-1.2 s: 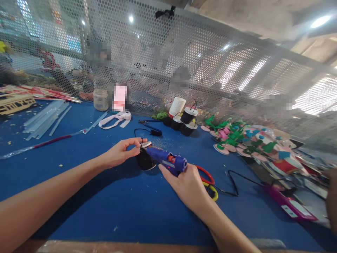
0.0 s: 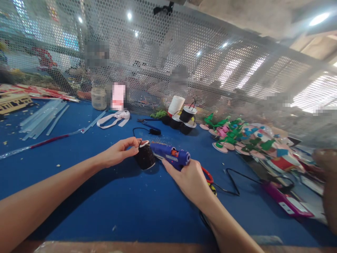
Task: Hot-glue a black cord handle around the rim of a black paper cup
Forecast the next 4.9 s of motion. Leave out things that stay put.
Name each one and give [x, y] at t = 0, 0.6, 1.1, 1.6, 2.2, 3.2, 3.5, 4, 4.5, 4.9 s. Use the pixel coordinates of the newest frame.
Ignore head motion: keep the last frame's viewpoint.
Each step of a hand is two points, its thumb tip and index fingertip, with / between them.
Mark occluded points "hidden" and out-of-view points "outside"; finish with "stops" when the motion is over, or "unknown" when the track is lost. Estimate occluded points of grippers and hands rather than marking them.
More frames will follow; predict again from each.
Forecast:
blue hot glue gun: [172, 155] [172, 155] [174, 152] [174, 152] [173, 151] [173, 140] [166, 142] [169, 143] stops
black paper cup with cord handle: [145, 156] [145, 156] [144, 157] [145, 157] [145, 157] [138, 160] [135, 161] [135, 164] [134, 171] [135, 171]
left hand: [142, 150]/[136, 152] [141, 150]/[136, 152] [140, 151]/[135, 152] [140, 151]/[136, 153] [139, 151]/[136, 152] [136, 154]/[132, 154] [130, 159]/[128, 160] [134, 163]/[132, 165] [134, 158]/[129, 161] [134, 160]/[128, 162]
right hand: [164, 161]/[166, 166] [164, 160]/[168, 168] [165, 158]/[173, 171] [165, 158]/[170, 169] [165, 157]/[170, 168] [169, 143]/[172, 149] [167, 143]/[168, 150] [143, 143]/[141, 150] [162, 146]/[159, 151] [156, 150]/[155, 156]

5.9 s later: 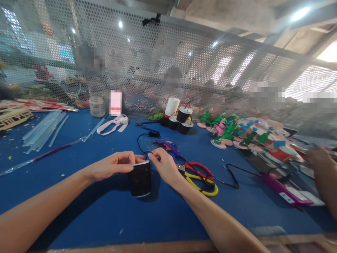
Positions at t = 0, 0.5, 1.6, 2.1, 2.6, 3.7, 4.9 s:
black paper cup with cord handle: [140, 179] [138, 178] [141, 167] [136, 171] [136, 169] [142, 152] [144, 147]
left hand: [136, 167]/[132, 169] [132, 165]/[130, 167] [128, 151]/[130, 144] [138, 165]/[137, 166] [137, 164]/[135, 165] [142, 146]/[140, 148] [140, 143]/[138, 146]
right hand: [149, 153]/[151, 160] [151, 158]/[144, 158] [153, 159]/[151, 163] [148, 168]/[140, 158] [148, 163]/[146, 159] [154, 151]/[153, 151] [173, 143]/[174, 144]

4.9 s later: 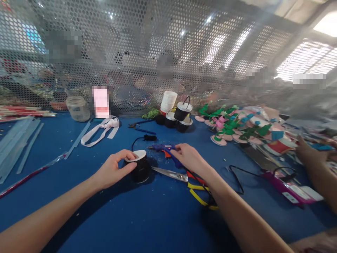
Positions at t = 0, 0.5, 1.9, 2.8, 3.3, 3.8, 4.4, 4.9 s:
blue hot glue gun: [167, 149] [175, 138] [165, 169] [168, 164] [167, 163] [169, 157] [168, 158] [166, 164]
right hand: [173, 150]/[174, 151] [170, 149]/[172, 152] [159, 175]/[160, 177] [161, 170]/[162, 174] [161, 170]/[161, 174] [161, 165]/[170, 175] [160, 167]/[169, 175] [159, 171]/[162, 176]

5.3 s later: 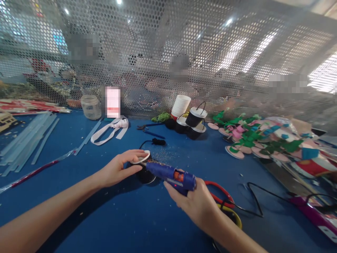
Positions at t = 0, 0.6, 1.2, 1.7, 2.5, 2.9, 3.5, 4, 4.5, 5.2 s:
blue hot glue gun: [177, 168] [176, 162] [180, 167] [190, 147] [187, 157] stops
black paper cup with cord handle: [145, 169] [146, 168] [146, 168] [143, 167] [137, 171] [139, 178] [141, 181] [142, 181] [143, 177] [143, 177]
left hand: [140, 167]/[137, 170] [140, 167]/[135, 169] [140, 166]/[135, 169] [139, 164]/[133, 168] [138, 163]/[133, 169] [141, 170]/[135, 176] [140, 170]/[135, 177] [138, 171]/[138, 172] [147, 171]/[144, 171] [145, 173]/[144, 169]

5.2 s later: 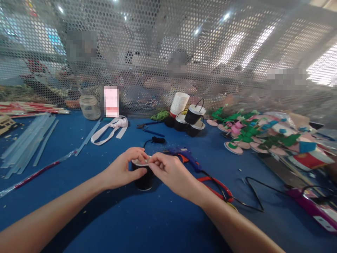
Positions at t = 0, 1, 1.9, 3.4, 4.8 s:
blue hot glue gun: [185, 155] [185, 155] [185, 155] [182, 152] [168, 171]
black paper cup with cord handle: [143, 175] [145, 166] [145, 162] stops
left hand: [145, 171]/[144, 167] [141, 160]/[139, 162] [139, 159]/[138, 161] stops
right hand: [152, 163]/[150, 169] [180, 152]/[174, 149] [153, 167]/[155, 161] [186, 157]/[186, 158] [162, 175]/[164, 178]

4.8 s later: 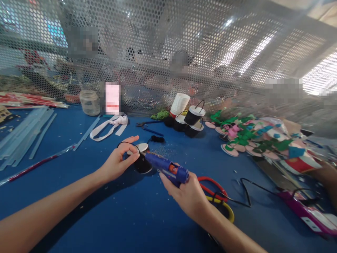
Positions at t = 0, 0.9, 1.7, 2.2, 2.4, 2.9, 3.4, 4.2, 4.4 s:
blue hot glue gun: [168, 168] [169, 168] [173, 161] [173, 161] [173, 161] [172, 158] [174, 158] [167, 168] [173, 163]
right hand: [161, 173]/[163, 176] [163, 172]/[163, 176] [166, 168]/[165, 173] [165, 169]/[165, 173] [165, 168]/[166, 174] [165, 167]/[167, 173] [166, 166]/[168, 174] [161, 175]/[162, 178] [163, 171]/[166, 178]

